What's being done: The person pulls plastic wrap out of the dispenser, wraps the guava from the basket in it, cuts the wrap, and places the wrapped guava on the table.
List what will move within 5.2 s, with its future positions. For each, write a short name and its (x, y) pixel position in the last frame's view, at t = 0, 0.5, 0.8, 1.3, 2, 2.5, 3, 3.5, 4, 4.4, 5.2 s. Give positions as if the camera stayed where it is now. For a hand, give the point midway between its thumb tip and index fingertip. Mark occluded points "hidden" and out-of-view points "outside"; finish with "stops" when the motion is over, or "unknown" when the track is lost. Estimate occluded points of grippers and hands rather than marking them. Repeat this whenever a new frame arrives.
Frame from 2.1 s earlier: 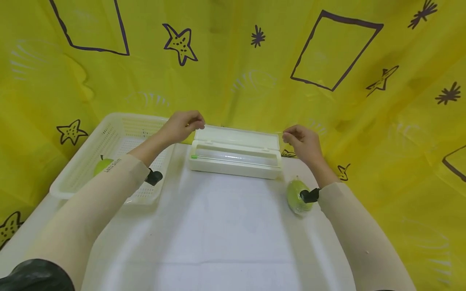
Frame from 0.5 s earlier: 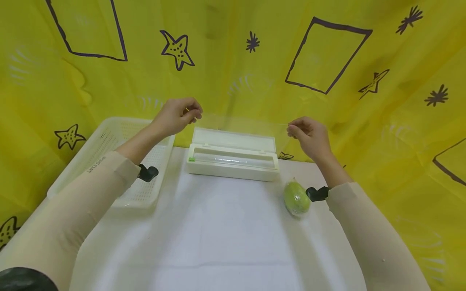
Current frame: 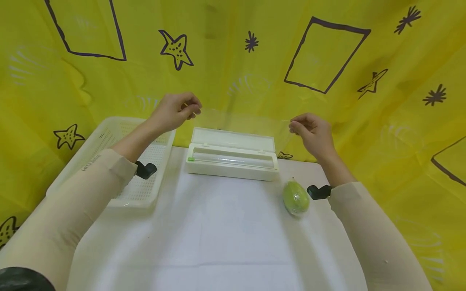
clear plastic wrap sheet: (240, 137) (240, 135) (241, 133) (242, 132) (243, 134) (245, 142) (244, 127) (246, 124) (248, 160) (247, 192) (231, 213)
left hand: (202, 109) (202, 104) (203, 99) (202, 95) (203, 105) (206, 117) (199, 89) (197, 84) (200, 169) (222, 246) (184, 276)
right hand: (295, 122) (299, 119) (301, 115) (305, 113) (314, 120) (324, 133) (321, 105) (330, 100) (339, 146) (347, 189) (302, 259)

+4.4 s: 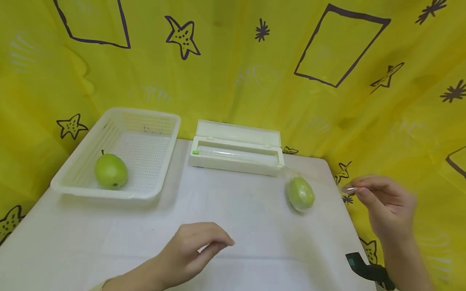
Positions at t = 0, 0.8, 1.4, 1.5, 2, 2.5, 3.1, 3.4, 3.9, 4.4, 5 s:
clear plastic wrap sheet: (258, 190) (239, 210) (239, 211) (238, 213) (236, 212) (236, 214) stops
left hand: (231, 244) (192, 271) (195, 274) (195, 273) (197, 273) (199, 269) (169, 220) (136, 192) (114, 168) (109, 156) (112, 162)
right hand: (361, 189) (309, 256) (284, 265) (282, 264) (277, 261) (276, 260) (255, 225) (229, 204) (170, 178) (135, 160) (127, 162)

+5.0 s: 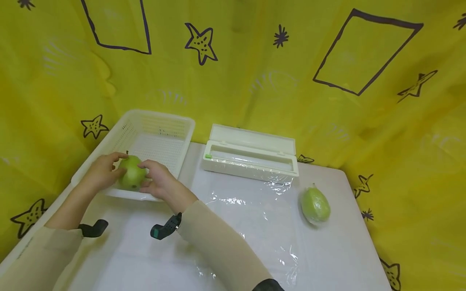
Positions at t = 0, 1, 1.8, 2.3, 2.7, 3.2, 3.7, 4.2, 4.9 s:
green guava with stem: (132, 172) (147, 152) (174, 168) (186, 174) (199, 178) (218, 185) (237, 196) (247, 206) (252, 210)
left hand: (129, 162) (151, 156) (170, 173) (184, 180) (199, 185) (219, 191) (234, 203) (246, 212) (252, 215)
right hand: (143, 163) (164, 151) (189, 162) (202, 169) (215, 175) (234, 183) (253, 195) (263, 206) (268, 210)

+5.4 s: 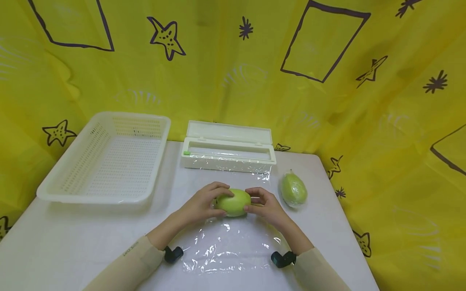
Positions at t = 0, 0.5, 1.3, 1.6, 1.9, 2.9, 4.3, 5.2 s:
clear plastic wrap sheet: (230, 220) (230, 220) (230, 220) (230, 220) (233, 223) (226, 208) (227, 192) (223, 194)
left hand: (233, 206) (234, 206) (210, 233) (192, 270) (189, 273) (182, 223) (191, 185) (190, 191)
right hand: (248, 200) (250, 198) (267, 217) (275, 265) (278, 268) (281, 231) (276, 188) (266, 193)

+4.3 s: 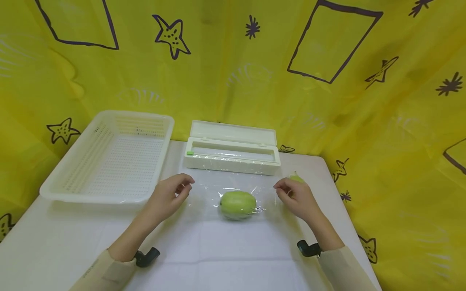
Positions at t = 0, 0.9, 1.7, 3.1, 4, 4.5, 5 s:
left hand: (194, 186) (193, 192) (253, 224) (250, 206) (238, 208) (240, 207) (235, 204)
right hand: (280, 190) (270, 195) (268, 196) (254, 205) (242, 208) (241, 207) (241, 204)

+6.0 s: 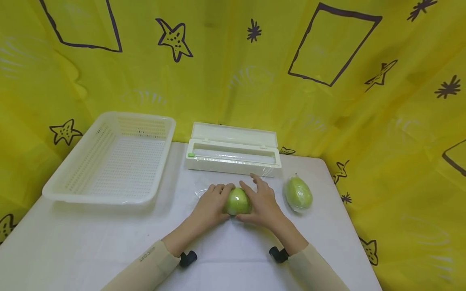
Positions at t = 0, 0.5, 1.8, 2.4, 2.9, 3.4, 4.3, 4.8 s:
right hand: (241, 199) (240, 200) (240, 196) (245, 193) (252, 205) (250, 199) (253, 200) (238, 198)

